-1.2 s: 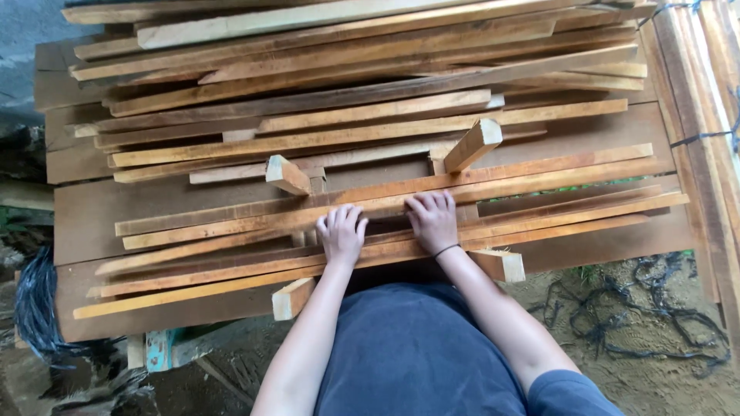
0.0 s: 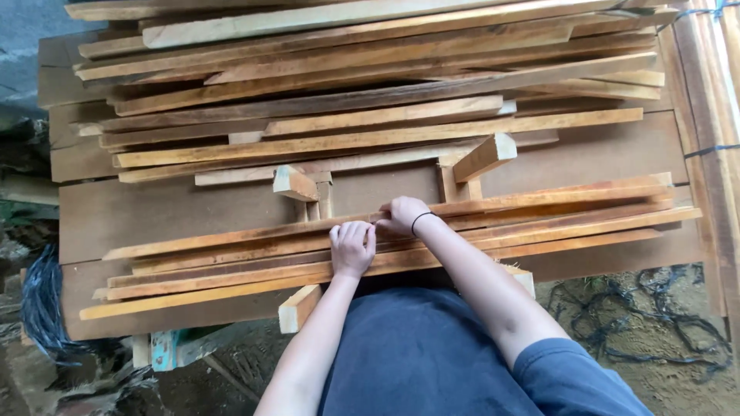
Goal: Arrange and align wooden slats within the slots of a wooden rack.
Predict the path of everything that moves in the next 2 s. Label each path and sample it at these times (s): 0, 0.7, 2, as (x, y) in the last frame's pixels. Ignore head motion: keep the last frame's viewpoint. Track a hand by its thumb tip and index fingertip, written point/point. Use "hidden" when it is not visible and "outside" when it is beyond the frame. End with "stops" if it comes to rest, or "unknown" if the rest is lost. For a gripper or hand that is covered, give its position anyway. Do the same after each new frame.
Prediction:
reddish-brown wooden slat: (402, 228) (394, 213) (394, 213)
orange wooden slat with angled end: (390, 215) (382, 196) (382, 196)
right hand: (378, 223)/(383, 214) (411, 236)/(412, 225) (397, 231)/(412, 225)

